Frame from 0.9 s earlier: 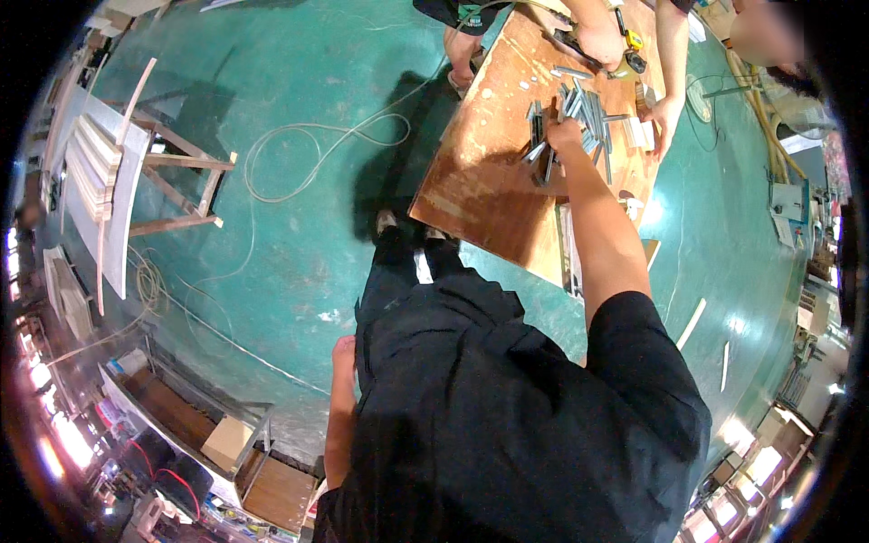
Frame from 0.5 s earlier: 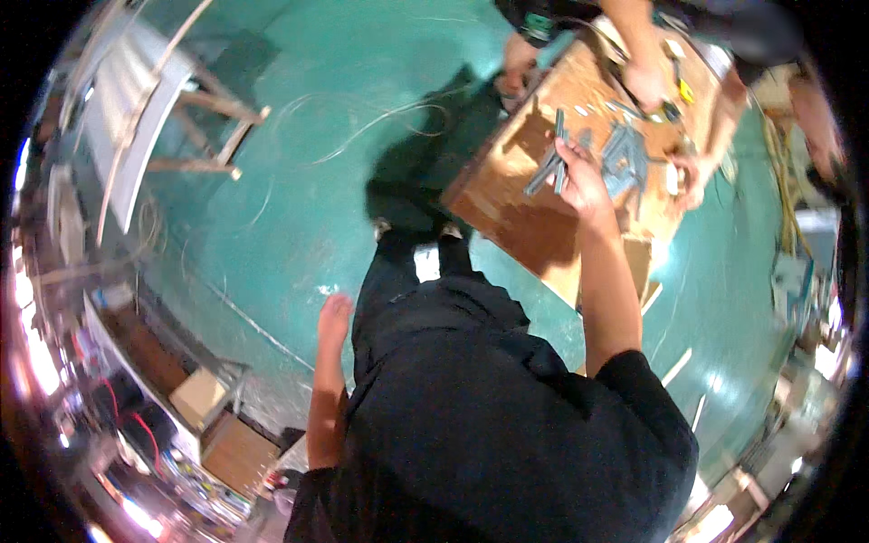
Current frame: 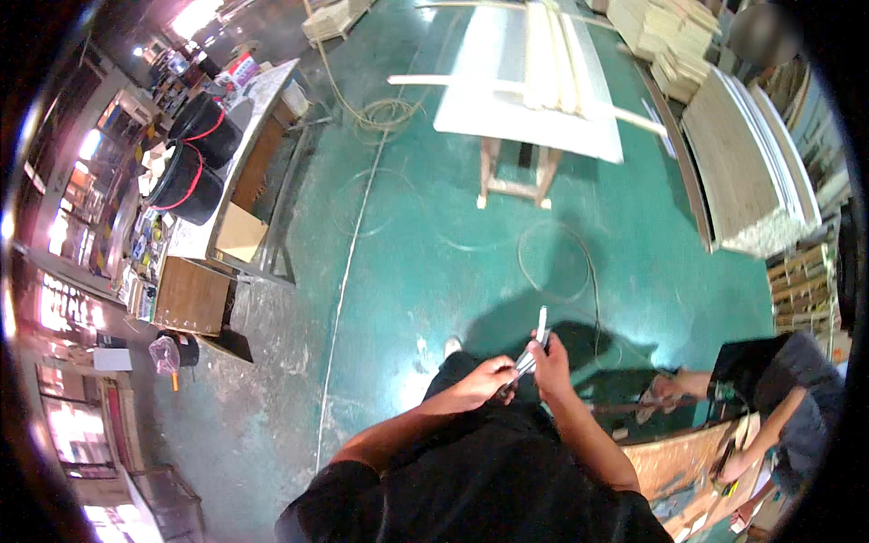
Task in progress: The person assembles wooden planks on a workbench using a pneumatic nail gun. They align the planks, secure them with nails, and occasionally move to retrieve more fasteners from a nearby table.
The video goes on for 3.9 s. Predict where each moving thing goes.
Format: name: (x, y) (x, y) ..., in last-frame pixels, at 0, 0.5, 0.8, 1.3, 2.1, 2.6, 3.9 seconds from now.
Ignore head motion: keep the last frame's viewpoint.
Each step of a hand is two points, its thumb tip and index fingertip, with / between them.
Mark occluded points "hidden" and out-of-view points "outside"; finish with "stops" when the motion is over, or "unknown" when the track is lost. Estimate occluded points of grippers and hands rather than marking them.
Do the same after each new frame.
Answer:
bunch of metal nail strips: (531, 350) (380, 199) (326, 146) (280, 88) (285, 68) (272, 70) (277, 50)
coiled yellowish air hose: (384, 115) (384, 115) (384, 115) (384, 115) (384, 115) (384, 115) (369, 87)
left hand: (516, 371)/(516, 376) (393, 272)/(396, 268) (348, 216)/(345, 214) (299, 115)/(301, 119) (277, 102)/(277, 107) (273, 92)/(270, 95) (315, 60)/(317, 60)
right hand: (532, 343)/(532, 334) (381, 219)/(382, 218) (327, 168)/(329, 164) (300, 113)/(303, 111) (290, 82)/(292, 83) (284, 81)/(282, 81) (315, 53)/(320, 56)

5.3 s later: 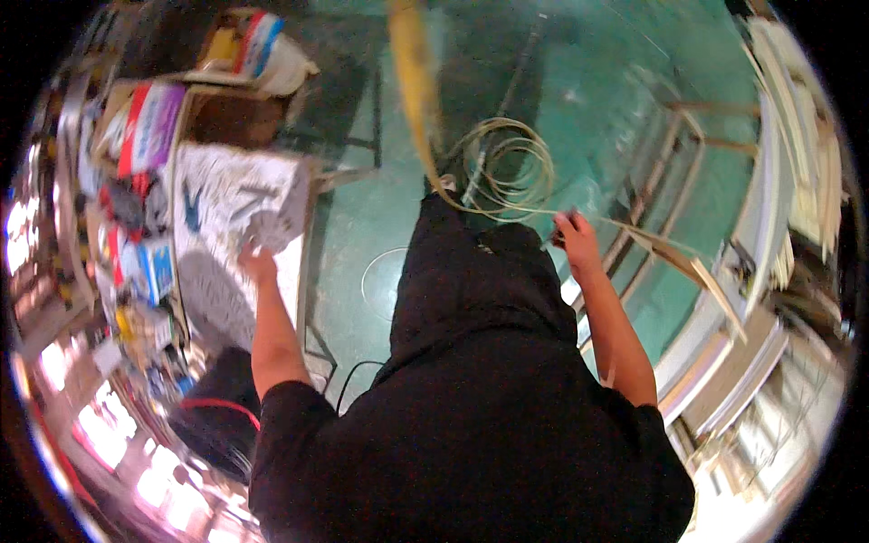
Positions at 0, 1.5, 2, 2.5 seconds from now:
metal nail strip: (254, 238) (714, 110) (773, 208) (796, 251)
yellow and black pneumatic nail gun: hidden (737, 274) (768, 290) (778, 290)
coiled yellowish air hose: (505, 174) (750, 223) stops
left hand: (266, 247)/(252, 242) (715, 115)/(711, 116) (774, 208)/(770, 208) (795, 260)/(795, 265)
right hand: (561, 217)/(556, 222) (728, 275)/(722, 288) (754, 278)/(756, 286) (771, 267)/(769, 280)

